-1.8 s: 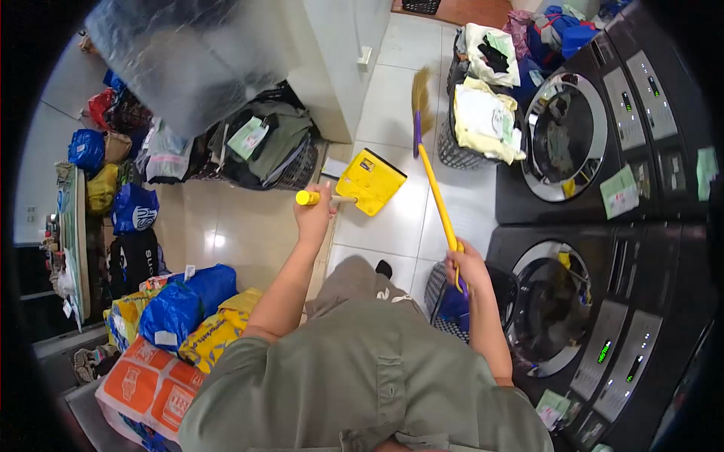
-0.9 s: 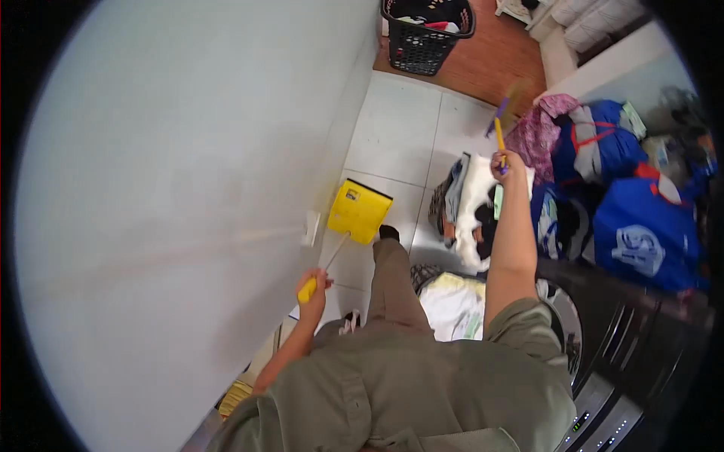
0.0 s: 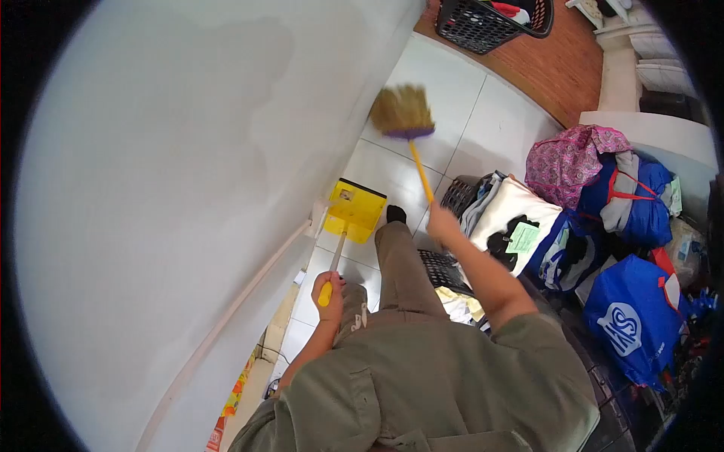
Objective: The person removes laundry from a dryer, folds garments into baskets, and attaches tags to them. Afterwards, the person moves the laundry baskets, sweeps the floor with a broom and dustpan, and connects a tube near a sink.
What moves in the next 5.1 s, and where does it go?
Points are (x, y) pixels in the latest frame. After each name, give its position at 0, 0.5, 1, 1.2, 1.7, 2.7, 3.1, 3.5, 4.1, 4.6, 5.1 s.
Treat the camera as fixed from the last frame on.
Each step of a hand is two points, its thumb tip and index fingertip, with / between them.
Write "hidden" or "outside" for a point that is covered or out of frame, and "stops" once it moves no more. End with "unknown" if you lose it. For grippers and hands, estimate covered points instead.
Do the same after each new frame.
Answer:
yellow-handled straw broom: (414, 150) (430, 168) (410, 176) (383, 232) (370, 269) (361, 307) (333, 350) (355, 371) (415, 384) (423, 382) (432, 380)
yellow long-handled dustpan: (353, 214) (351, 216) (337, 246) (330, 266) (321, 298) (316, 313) (311, 322) (333, 329) (396, 353) stops
left hand: (334, 275)/(335, 275) (321, 293)/(323, 292) (298, 347)/(299, 344) (290, 362)/(293, 359) (298, 386)/(300, 387) (294, 394)/(296, 394) (291, 398)/(291, 395) (315, 405)/(314, 402) (402, 432)/(406, 420) (367, 401)/(367, 393) (315, 364)/(312, 358)
right hand: (432, 217)/(435, 209) (498, 264)/(496, 244) (411, 241)/(413, 241) (381, 303)/(384, 300) (373, 336)/(375, 329) (366, 377)/(367, 367) (341, 400)/(341, 394) (360, 421)/(362, 416) (421, 425)/(423, 421) (432, 424)/(436, 422) (415, 379)/(419, 375)

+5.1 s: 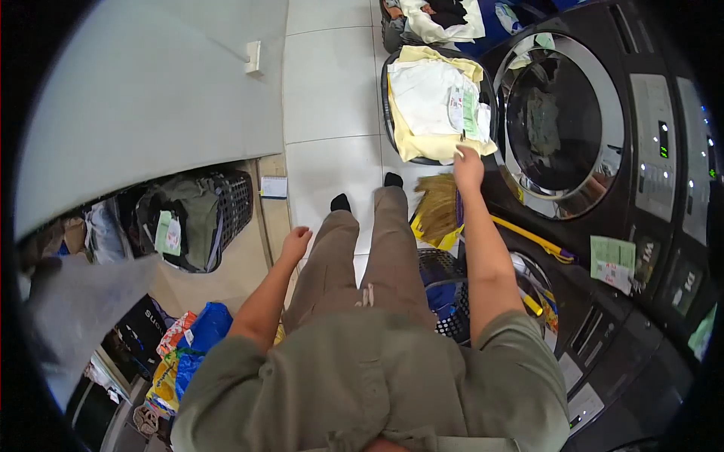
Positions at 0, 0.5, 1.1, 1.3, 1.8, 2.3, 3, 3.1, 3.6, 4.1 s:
left hand: (311, 232)/(307, 230) (341, 211)/(338, 211) (431, 123)/(430, 109) (450, 134)/(445, 112) (450, 154)/(453, 144) (449, 172)/(451, 163) (440, 175)/(432, 175) (433, 146)/(426, 145) (413, 126)/(410, 130) (421, 127)/(417, 127)
right hand: (457, 155)/(459, 148) (416, 211)/(404, 208) (457, 126)/(463, 123) (465, 125)/(466, 129) (468, 127)/(466, 127) (467, 129)/(466, 129) (473, 134)/(476, 137) (475, 143)/(479, 145) (464, 190)/(466, 188) (442, 136)/(449, 135)

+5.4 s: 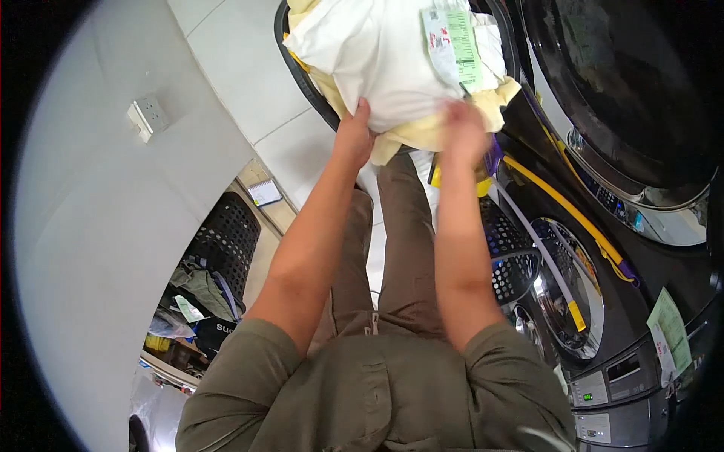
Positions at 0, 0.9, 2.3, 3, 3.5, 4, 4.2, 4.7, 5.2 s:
black basket of white and pale yellow clothes: (396, 62) (396, 62) (300, 76) outside hidden hidden hidden hidden hidden
black basket of olive and dark clothes: (213, 260) (213, 260) (213, 260) (213, 260) (213, 260) (213, 260) (213, 260) (217, 271) (306, 273)
left hand: (362, 99)/(374, 100) (353, 120)/(359, 117) (250, 153)/(242, 152) (130, 59)/(145, 52) (227, 179)/(230, 179) (327, 314)/(331, 311) (325, 325)/(328, 321) (325, 341)/(329, 337) (292, 320)/(296, 311)
right hand: (476, 121)/(479, 121) (463, 127)/(459, 116) (383, 111)/(387, 106) outside (221, 60)/(232, 63) (296, 209)/(308, 199) (246, 281)/(253, 270) (238, 306)/(242, 296) (339, 297)/(340, 292)

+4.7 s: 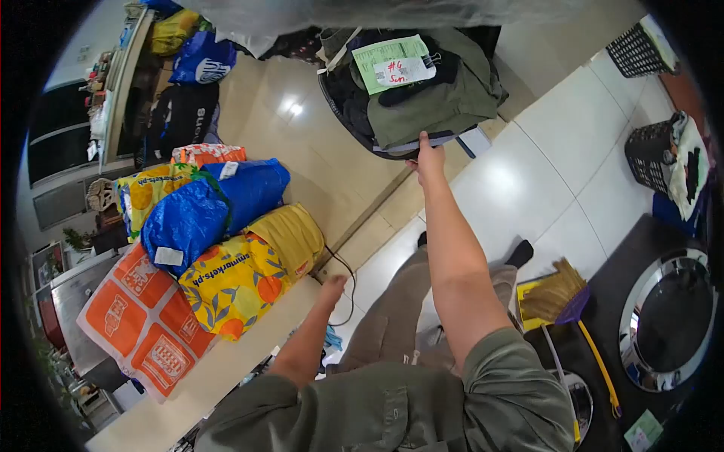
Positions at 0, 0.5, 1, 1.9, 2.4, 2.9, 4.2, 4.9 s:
black basket of olive and dark clothes: (409, 90) (450, 216) (540, 247) (640, 83) (645, 67) (653, 68) stops
basket with cream towel and black socks: (670, 160) (670, 160) (670, 160) (670, 160) (670, 160) (672, 171) (647, 127) (675, 186)
left hand: (343, 277)/(344, 278) (366, 217)/(370, 217) (485, 244)/(487, 239) (613, 70)/(608, 78) (622, 64)/(619, 73) (664, 164)/(660, 164) (611, 160)/(603, 145) (632, 382)/(635, 375)
right hand: (424, 134)/(426, 137) (494, 272)/(489, 269) (572, 293)/(567, 289) (665, 124)/(661, 134) (667, 113)/(667, 124) (663, 236)/(656, 240) (634, 275)/(628, 273) (599, 436)/(597, 437)

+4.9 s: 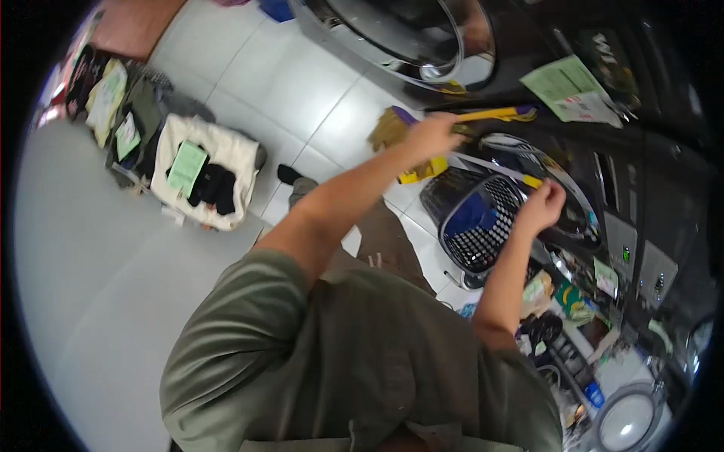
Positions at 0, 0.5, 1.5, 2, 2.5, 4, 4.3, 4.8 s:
yellow-handled straw broom: (436, 122) (440, 118) (434, 119) (396, 165) (364, 280) (347, 237) (355, 314) (453, 346)
yellow long-handled dustpan: (424, 169) (424, 169) (424, 169) (426, 154) (408, 154) (366, 166) (388, 245) (496, 312)
left hand: (458, 141)/(455, 121) (523, 144)/(517, 129) (459, 133)/(461, 122) (526, 187)/(553, 176) (495, 178)/(493, 168) (399, 211)/(393, 208) (450, 317)/(442, 313) (544, 375)/(538, 371)
right hand: (542, 179)/(544, 179) (564, 212)/(574, 206) (514, 114)/(501, 107) (417, 230)/(415, 222) (359, 365)/(357, 357) (334, 347)/(333, 344) (333, 416)/(334, 411) (418, 430)/(418, 427)

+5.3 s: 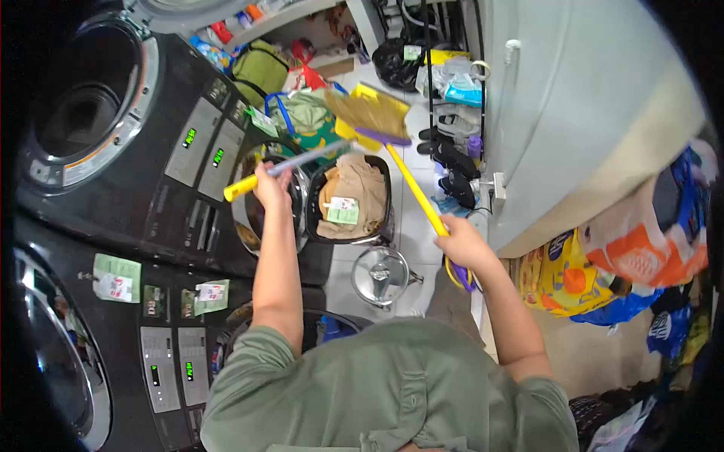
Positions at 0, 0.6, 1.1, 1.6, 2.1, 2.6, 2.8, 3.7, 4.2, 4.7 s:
yellow-handled straw broom: (400, 164) (398, 124) (392, 109) (378, 44) (384, 19) (388, 21) (393, 18) (380, 13) stops
yellow long-handled dustpan: (360, 130) (372, 82) (354, 59) (338, 6) outside (355, 0) (361, 5) (372, 10) stops
left hand: (259, 162)/(269, 165) (302, 98)/(309, 103) (312, 67)/(318, 70) (308, 17)/(312, 19) outside outside outside (372, 4)/(373, 8) outside/(373, 2) (373, 11)/(374, 14)
right hand: (438, 239)/(439, 223) (431, 117)/(429, 115) (396, 76)/(398, 77) (368, 22)/(371, 23) outside outside outside outside/(376, 1) stops

